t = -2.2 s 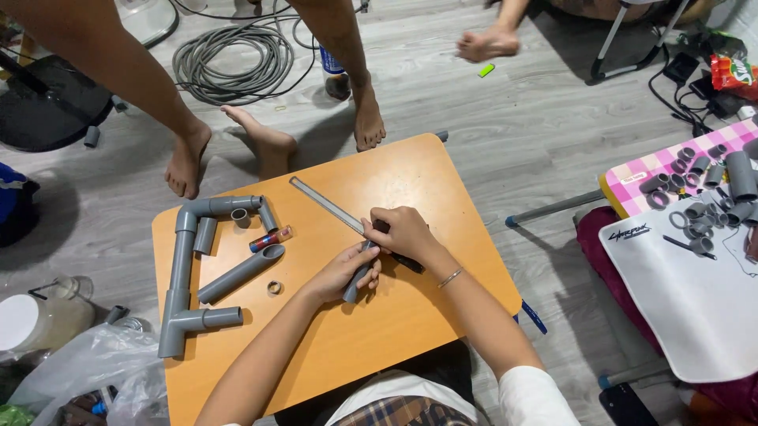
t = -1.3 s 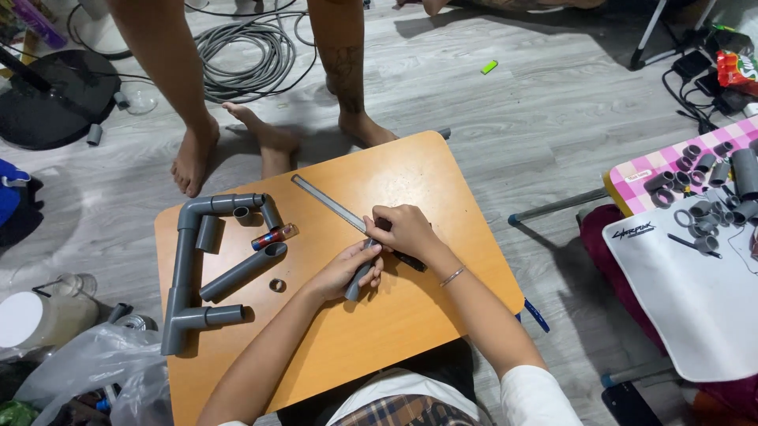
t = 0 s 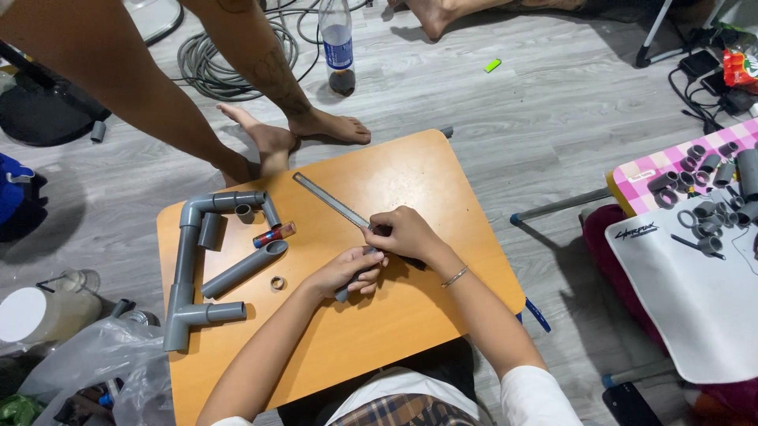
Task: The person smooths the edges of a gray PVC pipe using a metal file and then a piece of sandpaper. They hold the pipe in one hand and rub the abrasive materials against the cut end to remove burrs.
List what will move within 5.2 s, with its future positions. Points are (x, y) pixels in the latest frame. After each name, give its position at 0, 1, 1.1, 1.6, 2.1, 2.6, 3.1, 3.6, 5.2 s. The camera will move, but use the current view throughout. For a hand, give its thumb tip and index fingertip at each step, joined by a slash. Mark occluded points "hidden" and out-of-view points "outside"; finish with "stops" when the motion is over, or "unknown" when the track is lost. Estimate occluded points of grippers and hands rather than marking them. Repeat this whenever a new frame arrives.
short gray PVC pipe: (354, 277) (355, 267) (358, 267) (361, 270) (361, 269) (361, 269) (361, 269) (366, 266) (356, 277)
folded dark brown sandpaper: (383, 230) (387, 220) (387, 219) (380, 218) (380, 217) (380, 218) (382, 218) (386, 222) (400, 243)
left hand: (379, 255)/(377, 262) (371, 247)/(378, 247) (370, 246)/(383, 242) (374, 250)/(381, 253) (374, 248)/(382, 252) (374, 247)/(381, 250) (374, 247)/(380, 252) (383, 257)/(384, 240) (370, 241)/(371, 239)
right hand: (363, 231)/(381, 238) (372, 203)/(379, 234) (375, 199)/(379, 231) (367, 215)/(376, 225) (367, 216)/(377, 224) (368, 214)/(378, 220) (371, 214)/(378, 218) (367, 224)/(386, 225) unknown

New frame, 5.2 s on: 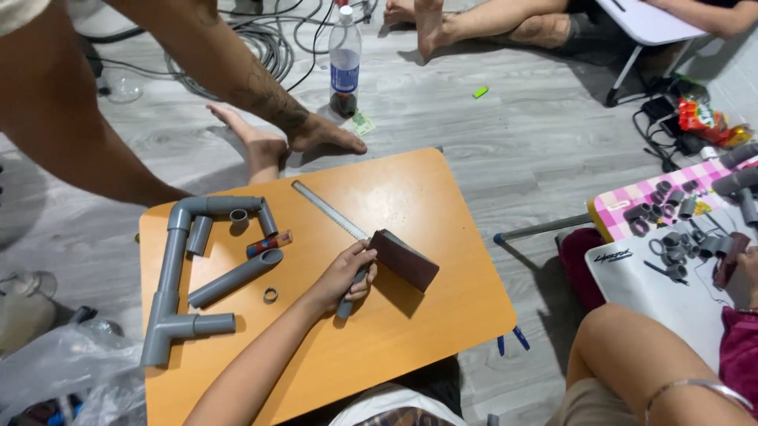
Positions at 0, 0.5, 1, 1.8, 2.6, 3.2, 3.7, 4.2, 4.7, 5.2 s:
short gray PVC pipe: (354, 288) (355, 280) (351, 281) (351, 277) (359, 272) (354, 273) (359, 279) (368, 267) (355, 276) (368, 266)
folded dark brown sandpaper: (404, 259) (404, 259) (404, 259) (369, 228) (396, 229) (387, 238) stops
left hand: (371, 252)/(372, 249) (372, 245)/(375, 242) (368, 247)/(372, 242) (361, 239)/(366, 239) (370, 252)/(376, 251) (363, 249)/(372, 264) (371, 255)/(378, 264) (380, 267)/(380, 257) (363, 251)/(372, 266) (382, 264)/(376, 256)

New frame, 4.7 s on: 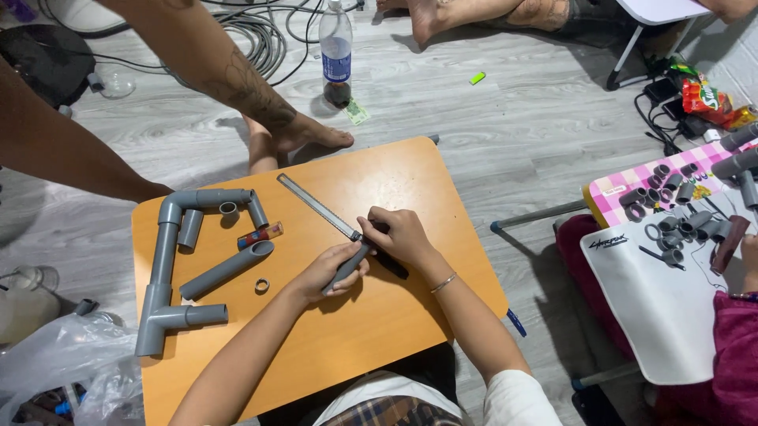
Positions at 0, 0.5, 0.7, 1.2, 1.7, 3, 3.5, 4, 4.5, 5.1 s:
short gray PVC pipe: (347, 267) (360, 257) (357, 255) (356, 262) (363, 258) (358, 255) (354, 269) (345, 272) (345, 271) (360, 258)
left hand: (355, 242)/(364, 257) (373, 255)/(368, 247) (371, 251)/(371, 248) (360, 240)/(370, 255) (378, 257)/(371, 240) (371, 253)/(369, 247) (363, 248)/(373, 248) (356, 240)/(366, 258) (358, 242)/(360, 262) (369, 256)/(366, 243)

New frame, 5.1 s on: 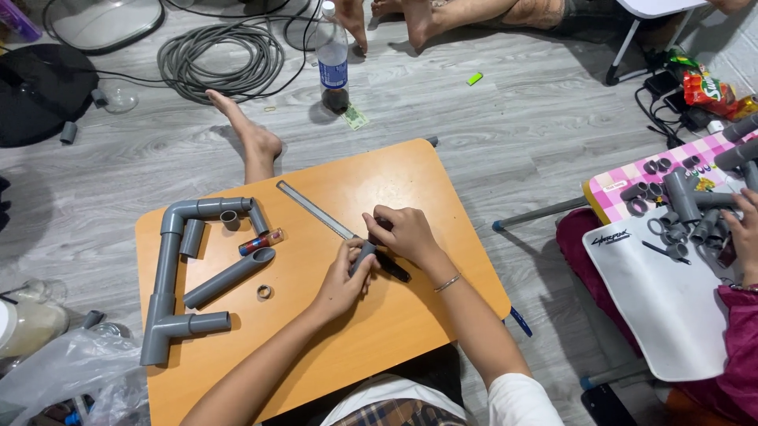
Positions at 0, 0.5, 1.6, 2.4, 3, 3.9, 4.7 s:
short gray PVC pipe: (361, 259) (351, 270) stops
left hand: (369, 257)/(366, 244) (357, 247)/(366, 251) stops

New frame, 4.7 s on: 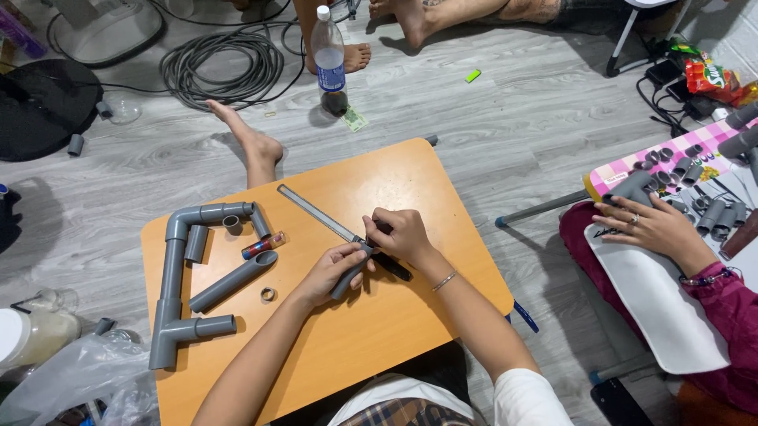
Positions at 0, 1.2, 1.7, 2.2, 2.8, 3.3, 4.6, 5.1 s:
left hand: (360, 253)/(368, 252) (358, 248)/(370, 257) (358, 247)/(369, 258) (356, 245)/(368, 255) (357, 247)/(367, 257) (362, 248)/(370, 249) (368, 255)/(363, 259) (374, 260)/(370, 263)

